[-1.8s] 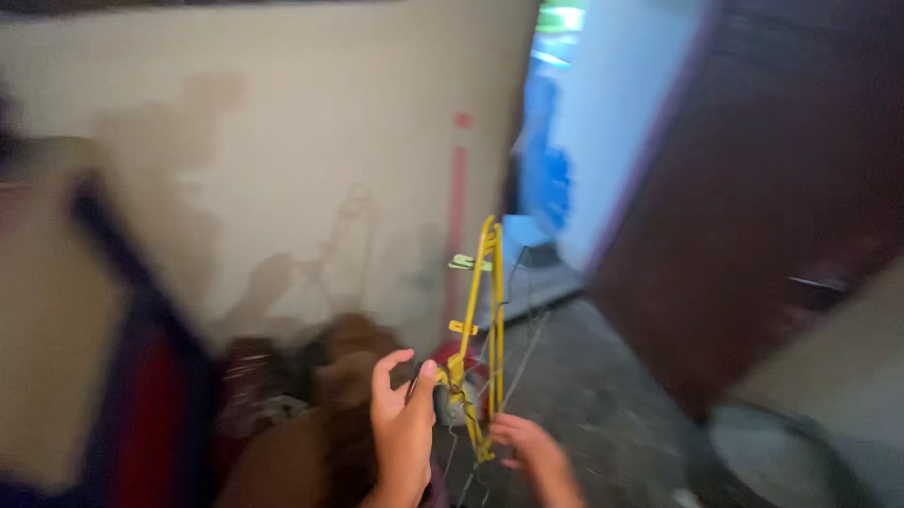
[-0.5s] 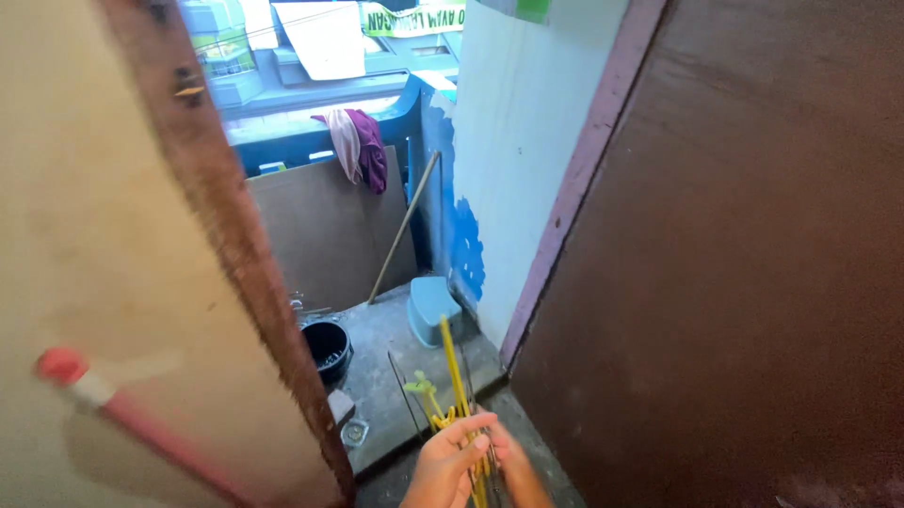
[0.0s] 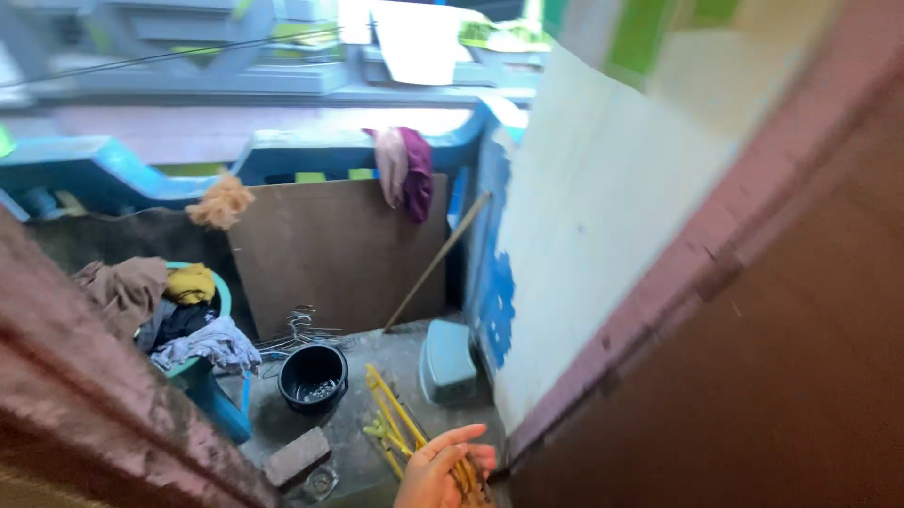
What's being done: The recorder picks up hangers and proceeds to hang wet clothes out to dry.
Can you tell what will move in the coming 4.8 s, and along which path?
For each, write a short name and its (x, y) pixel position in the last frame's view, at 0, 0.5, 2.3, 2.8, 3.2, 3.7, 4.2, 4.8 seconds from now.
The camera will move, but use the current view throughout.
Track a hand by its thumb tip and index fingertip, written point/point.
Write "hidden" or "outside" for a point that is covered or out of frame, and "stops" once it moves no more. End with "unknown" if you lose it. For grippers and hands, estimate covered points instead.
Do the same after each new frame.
bunch of yellow and wire hangers: (412, 437) (382, 345) hidden hidden hidden (339, 338) (354, 350) (329, 390)
left hand: (459, 446)/(474, 426) (402, 357)/(389, 339) unknown

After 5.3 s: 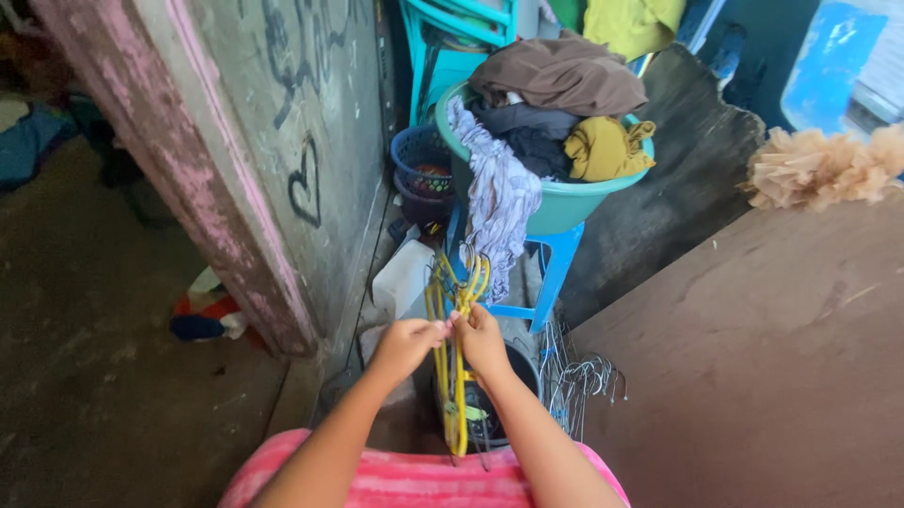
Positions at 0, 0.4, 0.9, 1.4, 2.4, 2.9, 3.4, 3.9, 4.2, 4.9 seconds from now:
bunch of yellow and wire hangers: (455, 353) (585, 371) (698, 407) (473, 274) (355, 294) (360, 299) (362, 311) (363, 321) (368, 333) (368, 333)
left hand: (439, 330)/(441, 336) (456, 325)/(460, 324) (480, 333)/(484, 328) (327, 269)/(325, 260) (344, 279)/(338, 257) (348, 279)/(341, 257) (351, 280)/(342, 258) (347, 282)/(339, 261) (380, 293)/(369, 266) (457, 330)/(455, 285)
right hand: (452, 312)/(452, 313) (570, 344)/(575, 352) (690, 417)/(690, 436) (467, 310)/(482, 311) (353, 302)/(359, 289) (352, 295)/(359, 290) (357, 314)/(364, 300) (377, 313)/(377, 309) (390, 304)/(389, 293) (561, 334)/(583, 297)

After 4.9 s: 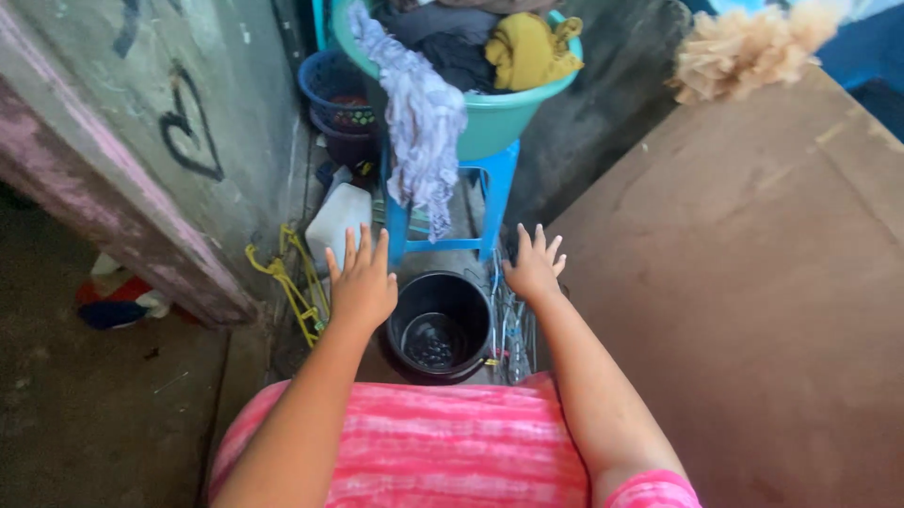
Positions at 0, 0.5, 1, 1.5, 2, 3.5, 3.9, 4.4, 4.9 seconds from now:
lavender patterned garment: (421, 127) (421, 127) (418, 121) (415, 30) (508, 99) (473, 273) (470, 277) (449, 293) (443, 284)
left hand: (393, 278)/(382, 231) (437, 281)/(429, 232) (397, 259)/(379, 219) (381, 259)/(362, 223) (412, 256)/(376, 212) (434, 256)/(433, 232) (428, 277)/(468, 305) (431, 269)/(447, 269) (432, 272)/(447, 266)
right hand: (503, 264)/(521, 223) (487, 261)/(502, 221) (413, 153)/(455, 150) outside (539, 88)/(582, 38) (451, 295)/(451, 278) (485, 268)/(497, 236) (481, 289)/(469, 280) (475, 311)/(465, 284)

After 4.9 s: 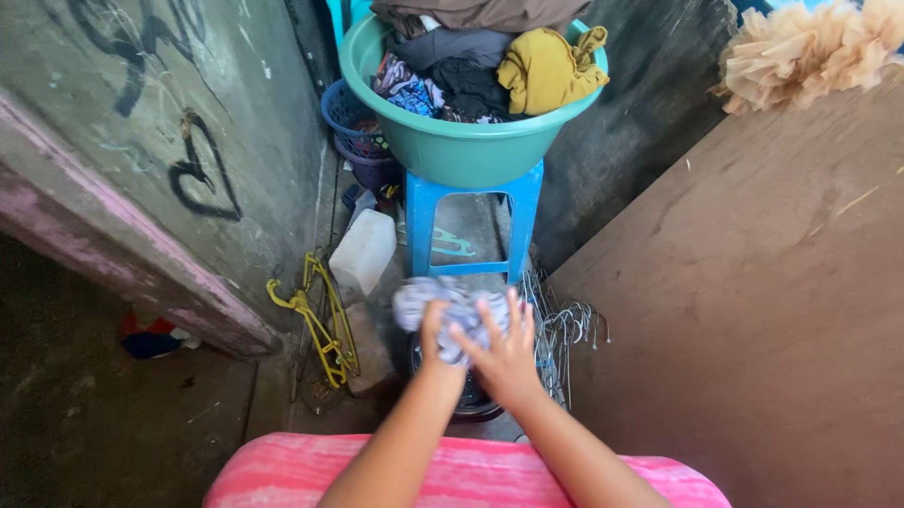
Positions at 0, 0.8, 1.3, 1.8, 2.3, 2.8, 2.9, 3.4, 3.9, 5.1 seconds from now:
lavender patterned garment: (449, 313) (476, 321) (456, 322) (538, 350) (495, 398) (498, 407) (497, 405) (495, 323) (484, 283) (461, 311)
left hand: (441, 298)/(458, 291) (473, 314)/(488, 298) (437, 285)/(432, 284) (529, 373)/(537, 335) (484, 409)/(509, 408) (489, 410)/(508, 407) (486, 406)/(504, 406) (495, 325)/(498, 305) (495, 322)/(443, 242) (471, 320)/(471, 308)
right hand: (480, 345)/(464, 321) (474, 365)/(460, 343) (517, 324)/(507, 315) (491, 296)/(478, 305) (446, 329)/(452, 339) (440, 336)/(448, 336) (439, 334)/(448, 334) (475, 252)/(456, 274) (465, 268)/(472, 261) (450, 291)/(455, 279)

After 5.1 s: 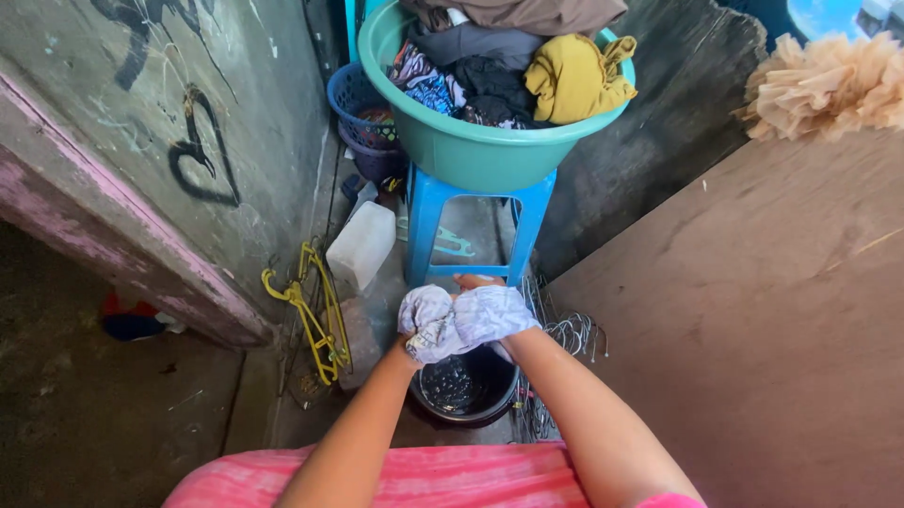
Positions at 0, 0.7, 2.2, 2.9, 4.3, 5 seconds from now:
lavender patterned garment: (463, 319) (439, 310) (473, 290) (501, 259) (445, 273) (391, 341)
left hand: (474, 330)/(475, 317) (438, 309)/(444, 301) (458, 331)/(460, 278) (384, 219)/(359, 186) (370, 246)/(410, 230) (377, 302)/(402, 284)
right hand: (452, 297)/(458, 283) (467, 297)/(462, 294) (536, 153)/(559, 129) (726, 189)/(742, 178) (478, 292)/(484, 276) (431, 375)/(411, 348)

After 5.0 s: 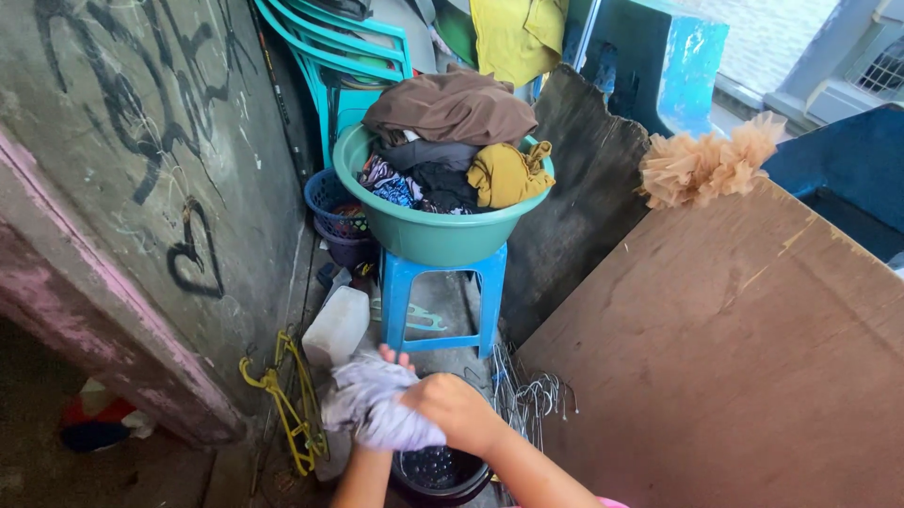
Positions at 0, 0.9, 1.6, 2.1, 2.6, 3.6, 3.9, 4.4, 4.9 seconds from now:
lavender patterned garment: (379, 404) (396, 400) (430, 357) (431, 370) (431, 378) (453, 386) (438, 370) (420, 365) (416, 360)
left hand: (363, 374)/(386, 354) (362, 372)/(374, 366) (445, 358)/(446, 345) (441, 357)/(447, 351) (442, 373)/(448, 351) (425, 354)/(448, 350) (427, 372)/(475, 371) (401, 370)/(402, 342) (414, 349)/(400, 335)
right hand: (419, 423)/(399, 397) (445, 432)/(454, 398) (429, 411)/(439, 374) (436, 431)/(424, 400) (441, 438)/(425, 417) (453, 320)/(452, 331) (419, 348)/(427, 333) (466, 318)/(457, 329) (450, 306)/(443, 312)

